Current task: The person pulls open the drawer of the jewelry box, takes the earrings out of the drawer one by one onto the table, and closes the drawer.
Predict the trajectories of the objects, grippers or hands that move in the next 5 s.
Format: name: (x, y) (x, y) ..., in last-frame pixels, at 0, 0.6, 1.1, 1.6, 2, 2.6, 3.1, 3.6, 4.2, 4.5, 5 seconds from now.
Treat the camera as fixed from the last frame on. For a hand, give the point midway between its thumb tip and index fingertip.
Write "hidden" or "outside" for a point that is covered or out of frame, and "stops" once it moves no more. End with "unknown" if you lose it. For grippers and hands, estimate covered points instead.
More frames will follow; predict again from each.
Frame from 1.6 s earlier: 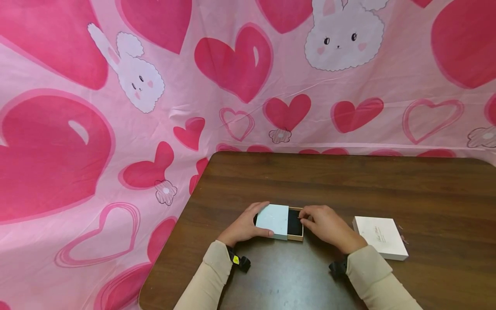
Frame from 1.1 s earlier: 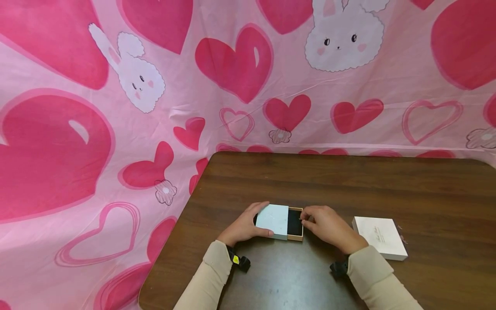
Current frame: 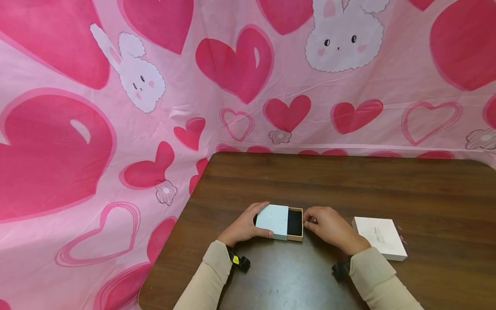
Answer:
small pearl earring: (305, 221) (305, 222) (307, 223) (310, 223) (312, 224) (314, 225) (316, 225) (316, 224) stops
right hand: (305, 226) (306, 226) (308, 228) (310, 229) (312, 228) (315, 231) (317, 231) stops

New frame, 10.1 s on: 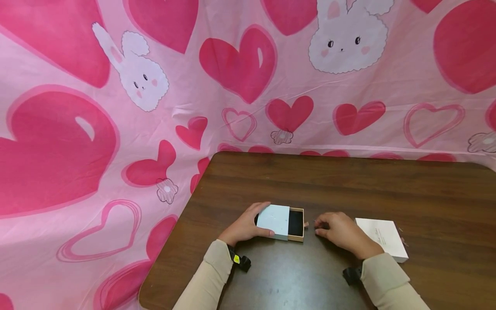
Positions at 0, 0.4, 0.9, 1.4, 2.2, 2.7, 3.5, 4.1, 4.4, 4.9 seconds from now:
right hand: (317, 233) (315, 231) (312, 229) (309, 228) (307, 229) stops

